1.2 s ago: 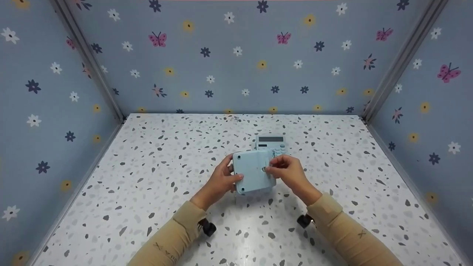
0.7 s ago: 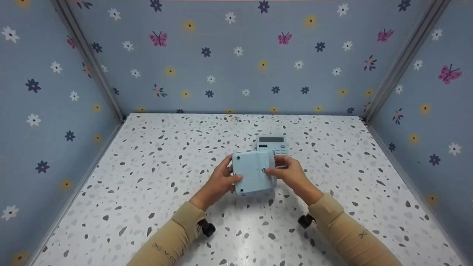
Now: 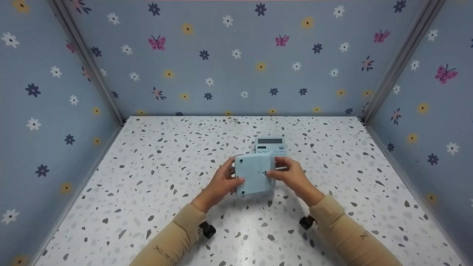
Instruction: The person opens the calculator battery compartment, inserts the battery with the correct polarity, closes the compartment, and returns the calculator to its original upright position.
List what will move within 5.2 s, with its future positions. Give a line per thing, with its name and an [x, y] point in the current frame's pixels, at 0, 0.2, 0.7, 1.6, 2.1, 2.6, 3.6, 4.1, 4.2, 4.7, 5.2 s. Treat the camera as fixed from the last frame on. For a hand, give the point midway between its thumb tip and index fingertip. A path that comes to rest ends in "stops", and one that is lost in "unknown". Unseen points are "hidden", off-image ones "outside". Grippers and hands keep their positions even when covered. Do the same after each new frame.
light blue calculator: [254, 174] [255, 173] [257, 172] [259, 169] [260, 170] [259, 172] [255, 168] [254, 163] [253, 163] [245, 155] [240, 148]
left hand: [240, 164] [241, 163] [247, 167] [252, 177] [253, 180] [247, 178] [236, 172] [234, 168] [234, 168] [227, 161] [223, 154]
right hand: [264, 162] [264, 163] [264, 163] [264, 160] [265, 160] [267, 159] [268, 156] [265, 154] [264, 154] [257, 153] [253, 150]

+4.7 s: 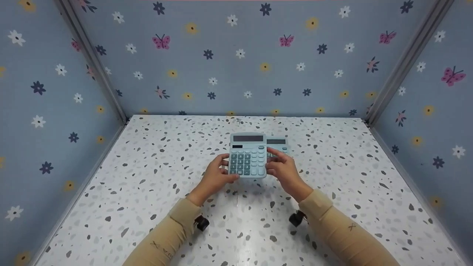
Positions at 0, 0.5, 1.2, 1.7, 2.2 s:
light blue calculator: [248, 155] [243, 149] [239, 148] [235, 152] [234, 153]
left hand: [230, 161] [226, 154] [223, 152] [221, 157] [221, 158]
right hand: [260, 153] [256, 150] [250, 150] [247, 152] [246, 154]

